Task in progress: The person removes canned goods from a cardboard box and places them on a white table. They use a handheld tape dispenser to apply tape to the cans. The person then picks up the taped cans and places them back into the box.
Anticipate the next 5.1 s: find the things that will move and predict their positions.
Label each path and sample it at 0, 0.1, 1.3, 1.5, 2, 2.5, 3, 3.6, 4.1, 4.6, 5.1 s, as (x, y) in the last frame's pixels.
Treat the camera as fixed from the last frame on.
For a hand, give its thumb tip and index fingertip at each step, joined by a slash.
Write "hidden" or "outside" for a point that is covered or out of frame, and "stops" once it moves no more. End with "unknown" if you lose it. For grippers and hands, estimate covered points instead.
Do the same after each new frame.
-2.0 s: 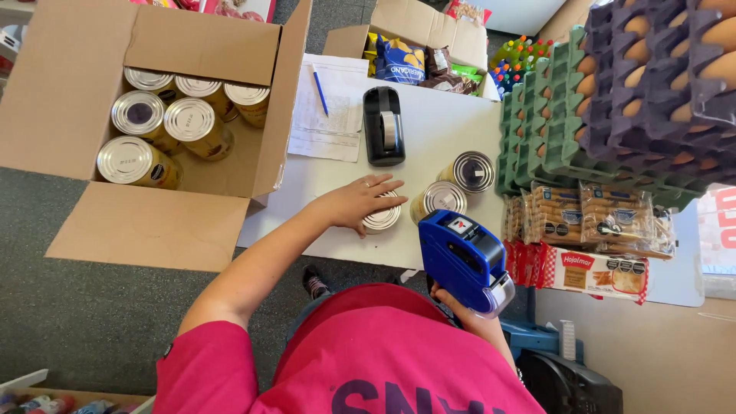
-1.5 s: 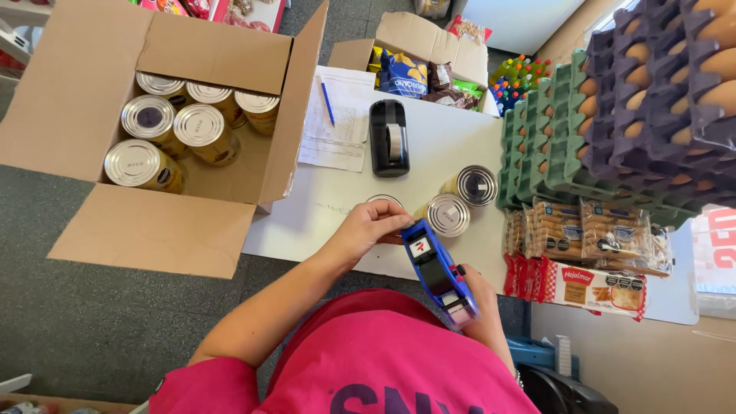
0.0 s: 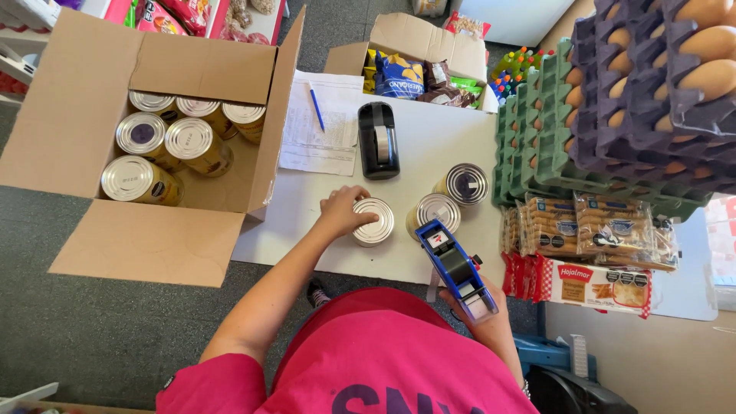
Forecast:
blue price label gun: (455, 270) (457, 268) (478, 265) (504, 278) (533, 276) (483, 269) (453, 276) (468, 281) (473, 283) (470, 283) (467, 284)
yellow can with silver lid: (371, 221) (372, 221) (402, 201) stops
yellow can with silver lid: (138, 182) (138, 182) (154, 180) (148, 173) (305, 240) (372, 232) (366, 238) (364, 234) stops
left hand: (375, 213)/(367, 196) (376, 214)/(372, 200) (173, 191)/(127, 154) (165, 186)/(123, 149) (294, 272)/(311, 215) (359, 255)/(393, 222) (383, 225)/(386, 220) (364, 225)/(363, 225) (368, 224)/(364, 225) (368, 226)/(360, 227) (375, 228)/(374, 211)
right hand: (443, 295)/(456, 283) (444, 295)/(456, 284) (443, 288)/(446, 281) (446, 284)/(444, 292) (439, 385)/(434, 376) (436, 358)/(439, 347) (448, 309)/(454, 295) (446, 304)/(456, 283) (440, 308)/(456, 287) (442, 308)/(456, 284) (449, 307)/(461, 284)

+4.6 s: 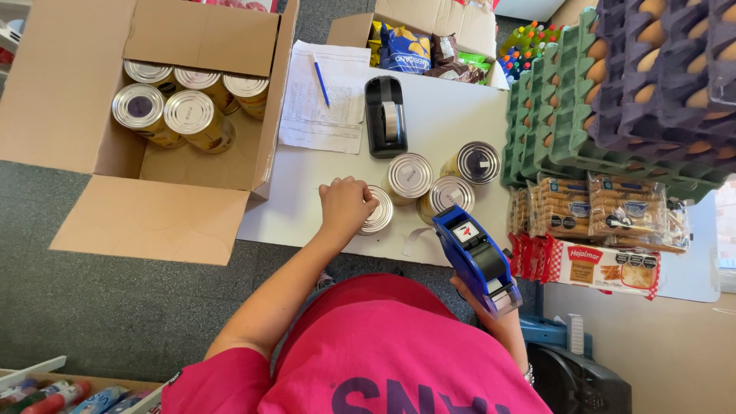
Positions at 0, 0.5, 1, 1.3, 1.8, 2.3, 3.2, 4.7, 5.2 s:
blue price label gun: (476, 260) (474, 261) (506, 266) (501, 264) (500, 252) (496, 248) (484, 248) (474, 249) (475, 255)
yellow can with silver lid: (373, 209) (370, 209) (365, 201) (363, 164) stops
yellow can with silver lid: (197, 120) (197, 120) (197, 120) (197, 120) (202, 115) (201, 133) (378, 207) stops
left hand: (373, 202)/(366, 203) (380, 204)/(379, 187) (355, 171)/(368, 173) (351, 138)/(359, 137) (208, 106)/(180, 85) (218, 147)/(154, 95) (402, 221)/(371, 170) (374, 198)/(370, 200) (373, 197)/(371, 200)
right hand: (448, 285)/(463, 262) (456, 284)/(467, 261) (473, 284)/(482, 264) (469, 286)/(480, 269) (464, 279)/(469, 266) (461, 271)/(466, 261) (454, 280)/(455, 258) (458, 275)/(466, 260) (466, 279)/(477, 268)

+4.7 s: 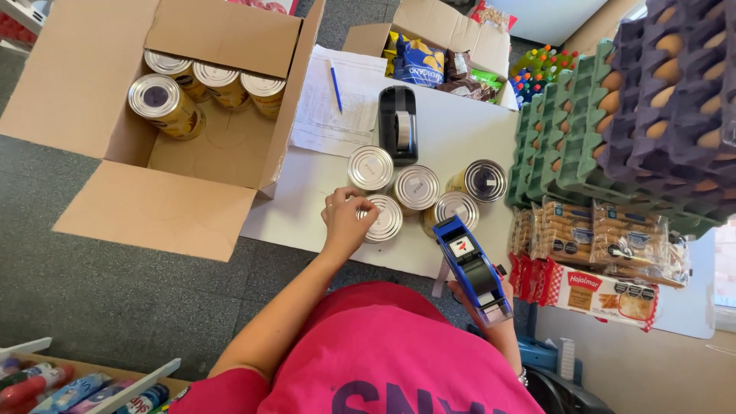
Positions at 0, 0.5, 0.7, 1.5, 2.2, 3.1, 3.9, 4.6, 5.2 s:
blue price label gun: (471, 269) (472, 275) (472, 276) (471, 277) (470, 280) (463, 279) (479, 268) (487, 275) (503, 270)
yellow can with dark-spotted lid: (163, 105) (163, 105) (163, 105) (163, 105) (163, 105) (163, 105) (163, 105) (160, 114) (331, 217)
left hand: (377, 211)/(373, 213) (377, 210)/(374, 212) (380, 207)/(379, 208) (387, 214)/(379, 214) (383, 209)/(382, 209) (390, 208)/(393, 197) (271, 197)/(275, 195) (180, 147)/(135, 86) (331, 241)/(344, 191)
right hand: (454, 293)/(463, 279) (461, 298)/(474, 288) (465, 300)/(478, 291) (447, 289)/(469, 286) (450, 291)/(472, 290) (444, 292)/(467, 286) (458, 295)/(464, 282) (450, 298)/(456, 282) (466, 269)/(469, 258)

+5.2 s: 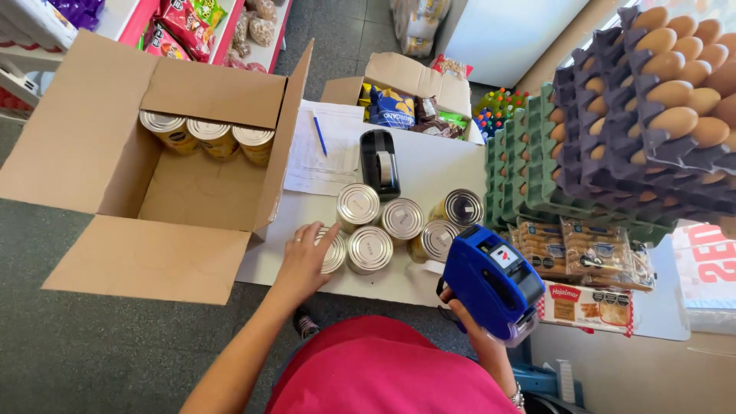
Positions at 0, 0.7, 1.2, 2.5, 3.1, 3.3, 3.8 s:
blue price label gun: (491, 283) (451, 299) (456, 299) (449, 299) (465, 297) (481, 304) (511, 297)
yellow can with dark-spotted lid: (327, 250) (330, 236) (331, 233) (331, 234) (322, 243) (319, 222) (321, 206)
left hand: (327, 273)/(337, 223) (405, 253)/(401, 242) (328, 228)/(327, 227) (339, 231)/(336, 212) (325, 232)/(312, 215) (322, 213)/(310, 196) (344, 217)/(342, 201)
right hand: (458, 286)/(459, 275) (451, 291)/(453, 282) (447, 301)/(450, 292) (433, 310)/(452, 303) (446, 311)/(465, 311) (465, 317)/(476, 313) (479, 322)/(475, 315)

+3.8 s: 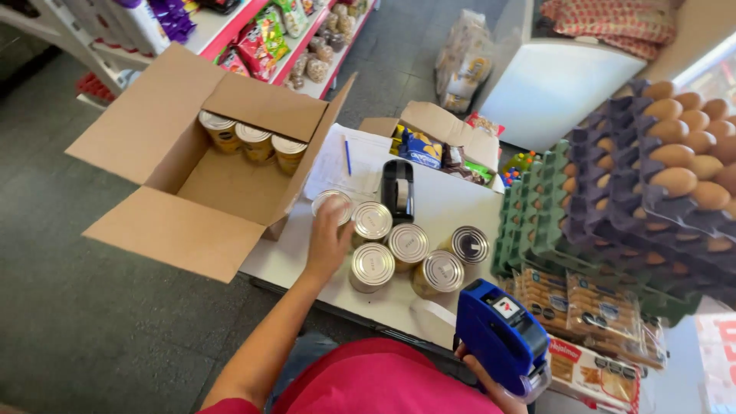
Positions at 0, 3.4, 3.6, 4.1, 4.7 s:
blue price label gun: (501, 337) (422, 352) (440, 344) (462, 350) (417, 354)
yellow can with silver lid: (289, 152) (282, 133) (238, 142) (319, 250) (307, 246)
left hand: (350, 222)/(351, 208) (286, 159)/(288, 107) (249, 175)/(234, 108) (325, 275)/(328, 231) (361, 292)/(378, 292)
right hand: (465, 356)/(462, 350) (374, 336)/(375, 334) (390, 337)/(399, 328) (416, 355)/(414, 347) (443, 362)/(432, 345)

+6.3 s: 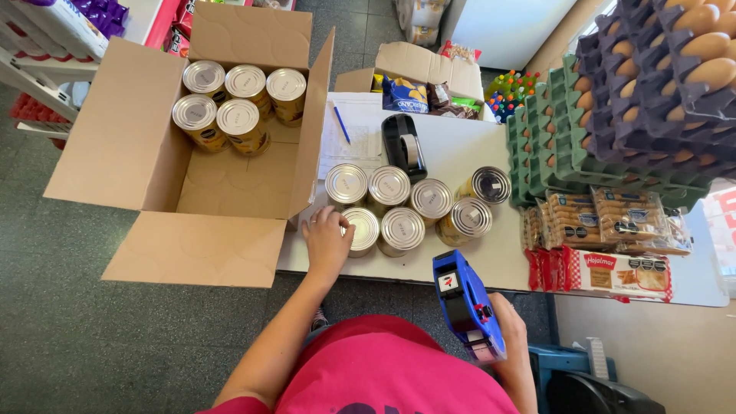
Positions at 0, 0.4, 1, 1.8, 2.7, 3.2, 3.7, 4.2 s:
blue price label gun: (468, 305) (470, 303) (473, 300) (584, 287) (562, 312) (655, 333) (708, 367) (661, 352)
yellow can with silver lid: (241, 124) (241, 124) (241, 124) (241, 124) (235, 142) (394, 236) (456, 257) (461, 243)
left hand: (352, 228)/(346, 229) (354, 226)/(335, 215) (362, 234)/(335, 206) (312, 268)/(325, 248) (247, 166)/(220, 104) (411, 271)/(407, 208) (462, 284)/(471, 240) (471, 268)/(472, 225)

